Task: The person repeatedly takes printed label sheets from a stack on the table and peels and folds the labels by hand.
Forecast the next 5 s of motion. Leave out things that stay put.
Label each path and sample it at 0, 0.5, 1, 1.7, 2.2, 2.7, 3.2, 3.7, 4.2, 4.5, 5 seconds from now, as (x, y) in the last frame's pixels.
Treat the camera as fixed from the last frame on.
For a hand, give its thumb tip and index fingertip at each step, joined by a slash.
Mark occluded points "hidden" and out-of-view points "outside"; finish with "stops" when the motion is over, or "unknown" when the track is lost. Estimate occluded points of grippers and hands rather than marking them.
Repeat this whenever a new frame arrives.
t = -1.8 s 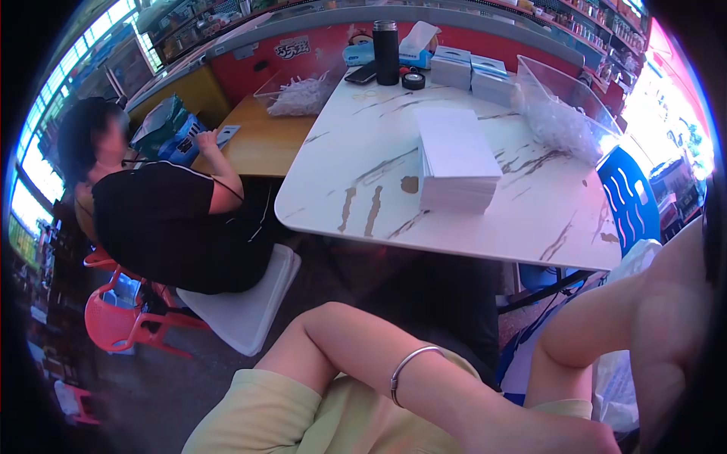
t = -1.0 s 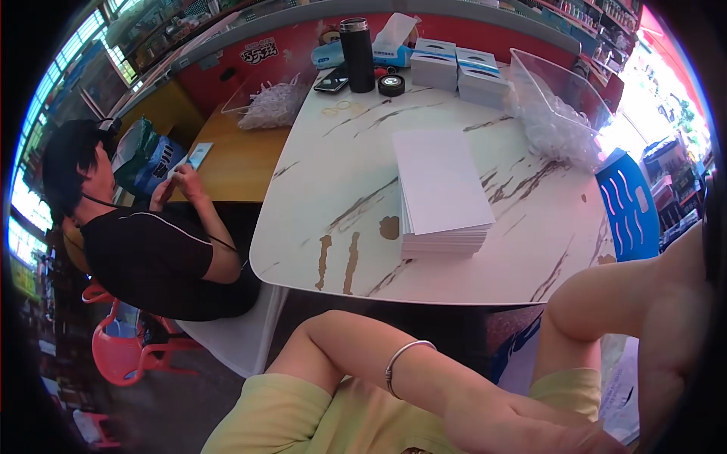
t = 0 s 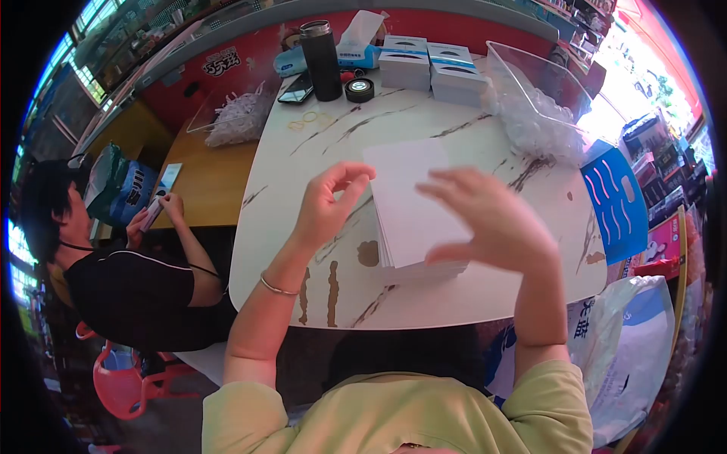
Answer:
white printed umbrella label sheet: (413, 199) (413, 199) (410, 203) (360, 156) (372, 161) (371, 163) (371, 161) (371, 162) (375, 162) (377, 163) (383, 173)
left hand: (364, 180)/(371, 175) (356, 195)/(357, 203) (369, 208)/(367, 221) (347, 186)/(367, 201) (348, 195)/(370, 206) (348, 195)/(370, 207) (349, 197)/(372, 207) (350, 198)/(372, 205) (353, 201)/(376, 207) (353, 202)/(373, 214) (355, 204)/(378, 207)
right hand: (436, 252)/(428, 185) (436, 268)/(414, 224) (434, 259)/(414, 224) (381, 209)/(372, 195) (374, 217)/(373, 209) (379, 220)/(372, 211) (379, 220)/(374, 213) (379, 222)/(376, 214) (377, 223)/(375, 214) (375, 223)/(375, 215) (393, 210)/(389, 202)

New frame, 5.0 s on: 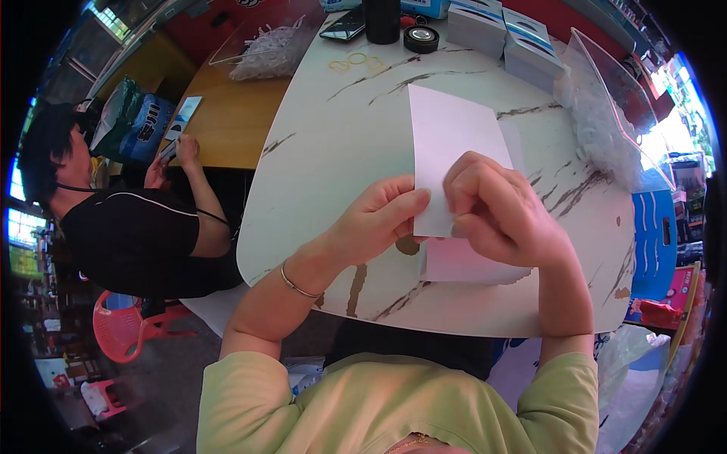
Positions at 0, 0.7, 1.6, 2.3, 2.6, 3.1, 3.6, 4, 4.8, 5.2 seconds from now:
white printed umbrella label sheet: (454, 153) (455, 140) (455, 128) (438, 181) (447, 171) (458, 158) (468, 128) (468, 116) (468, 118) (460, 117)
left hand: (415, 190)/(442, 199) (387, 165)/(417, 155) (381, 165)/(416, 154) (388, 167)/(397, 115) (366, 151)/(399, 124) (424, 177)/(438, 110) (438, 153)/(465, 101) (417, 130)/(419, 91) (417, 135)/(425, 103) (402, 127)/(417, 101)
right hand: (467, 214)/(469, 207) (652, 79)/(651, 72) (637, 74)/(639, 58) (494, 237)/(488, 226) (496, 196)/(497, 185) (495, 191)/(515, 145) (503, 134)/(510, 113) (507, 129)/(510, 114) (504, 124)/(508, 110) (501, 127)/(507, 102)

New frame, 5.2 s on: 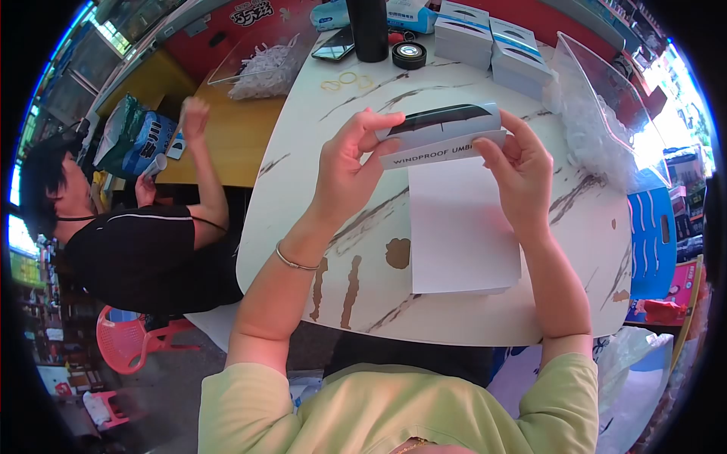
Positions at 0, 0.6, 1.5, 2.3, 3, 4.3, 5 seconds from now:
left hand: (385, 147)/(396, 121) (383, 145)/(398, 119) (401, 160)/(405, 124) stops
right hand: (478, 141)/(485, 115) (480, 139)/(486, 129) (479, 140)/(487, 128) (481, 140)/(487, 129) (482, 138)/(487, 132) (482, 141)/(486, 135) (479, 143)/(489, 146)

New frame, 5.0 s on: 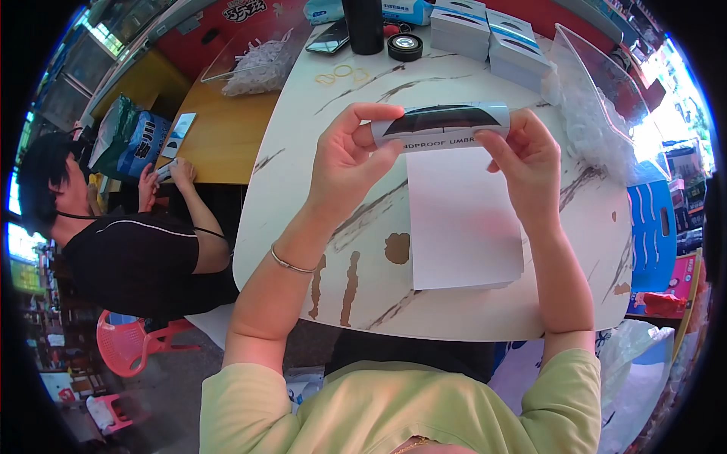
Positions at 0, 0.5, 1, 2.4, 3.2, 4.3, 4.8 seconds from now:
white printed umbrella label sheet: (441, 126) (453, 140) (510, 103) hidden (556, 150) stops
white printed umbrella label sheet: (463, 212) (463, 212) (463, 212) (470, 131) (424, 107) (448, 110) (449, 115)
left hand: (402, 148)/(398, 113) (441, 171)/(415, 144) (413, 143)/(393, 106) (393, 134)/(403, 159) (431, 161)/(436, 153) (436, 178)/(434, 186) (435, 179)/(431, 192)
right hand: (480, 134)/(490, 137) (462, 150)/(500, 125) (560, 98)/(556, 102) (518, 183)/(502, 162) (455, 188)/(457, 185) (447, 209)/(453, 204) (447, 212)/(452, 204)

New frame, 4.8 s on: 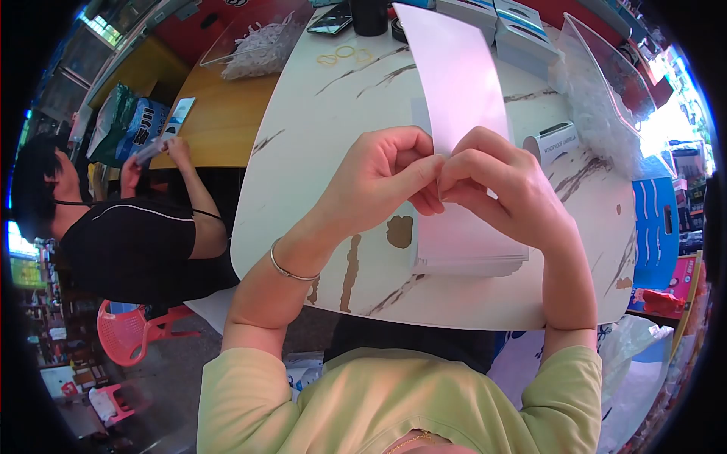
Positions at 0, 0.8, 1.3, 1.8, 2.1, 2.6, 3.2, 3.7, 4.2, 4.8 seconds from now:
white printed umbrella label sheet: (457, 93) (456, 86) (466, 80) (468, 157) (435, 121) (454, 147) (443, 122) (440, 134) (461, 111) (465, 108)
left hand: (442, 159)/(438, 173) (405, 120)/(407, 134) (407, 121)/(412, 134) (396, 109)/(440, 111) (339, 96)/(426, 95) (415, 146)/(415, 89) (411, 144)/(432, 95) (418, 154)/(438, 108) (414, 140)/(410, 88) (413, 131)/(405, 80)
right hand: (454, 194)/(460, 185) (602, 95)/(601, 88) (638, 68)/(642, 48) (526, 198)/(512, 195) (517, 157)/(514, 130) (500, 172)/(491, 151) (486, 136)/(502, 96) (479, 137)/(481, 116) (504, 115)/(504, 110) (505, 118)/(511, 106)

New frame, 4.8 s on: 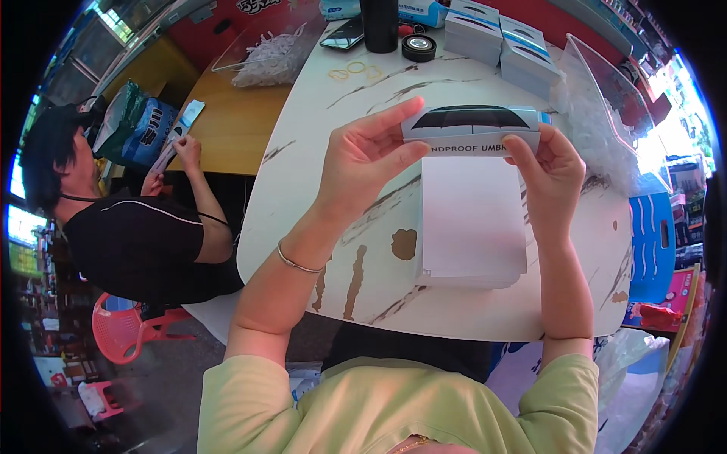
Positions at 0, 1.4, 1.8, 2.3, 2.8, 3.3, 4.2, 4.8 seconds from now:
left hand: (423, 150)/(417, 101) (421, 151)/(423, 104) (422, 150)/(423, 102) (403, 134)/(426, 106) (419, 151)/(427, 109) stops

